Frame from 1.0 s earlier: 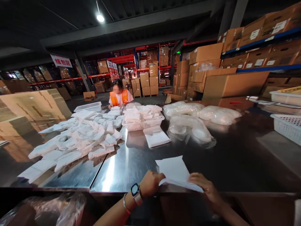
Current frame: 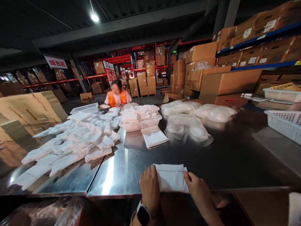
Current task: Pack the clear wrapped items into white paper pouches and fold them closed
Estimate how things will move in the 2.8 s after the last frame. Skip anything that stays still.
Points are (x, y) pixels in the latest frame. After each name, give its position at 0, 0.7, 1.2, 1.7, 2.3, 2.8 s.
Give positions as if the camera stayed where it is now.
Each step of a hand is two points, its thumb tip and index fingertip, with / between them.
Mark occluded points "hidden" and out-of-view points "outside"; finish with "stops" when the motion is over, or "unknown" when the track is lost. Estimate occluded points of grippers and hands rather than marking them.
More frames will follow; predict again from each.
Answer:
white paper pouch: (171, 178) (161, 179) hidden hidden hidden hidden
white paper pouch: (154, 137) (154, 137) (154, 137) (154, 137) (154, 135) (159, 146)
clear wrapped item: hidden hidden hidden hidden (206, 145) (182, 156)
left hand: (157, 172)/(159, 171) (165, 184)/(166, 183) (135, 135)/(137, 130) (153, 144)/(154, 147) (152, 141)/(153, 143) (158, 155)/(162, 155)

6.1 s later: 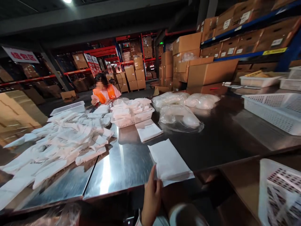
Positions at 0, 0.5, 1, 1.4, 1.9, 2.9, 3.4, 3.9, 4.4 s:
white paper pouch: (169, 161) (171, 163) (164, 162) (166, 165) (168, 162) (74, 123) hidden hidden hidden
left hand: (159, 180)/(153, 167) (163, 171)/(170, 167) (155, 171)/(160, 175) (150, 160)/(155, 165) (168, 167)/(168, 156) (98, 131)/(98, 124) unknown

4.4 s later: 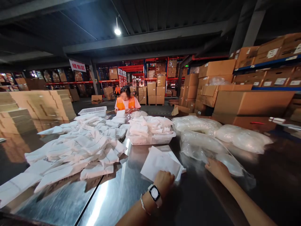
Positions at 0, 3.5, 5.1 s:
white paper pouch: (160, 165) (156, 206) outside
left hand: (169, 181)/(171, 182) (138, 222)/(138, 207) outside
right hand: (210, 165)/(206, 164) (153, 220)/(150, 220) unknown

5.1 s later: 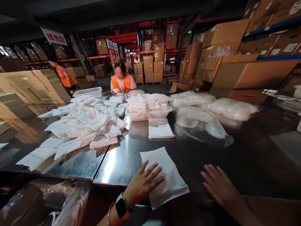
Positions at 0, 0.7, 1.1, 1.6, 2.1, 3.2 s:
white paper pouch: (164, 176) (160, 175) (161, 179) (159, 170) (159, 169) (157, 166)
left hand: (154, 181)/(164, 177) (151, 189)/(157, 184) (152, 198)/(158, 193) (144, 176)/(147, 186) (144, 175)/(148, 174) (143, 165)/(147, 168)

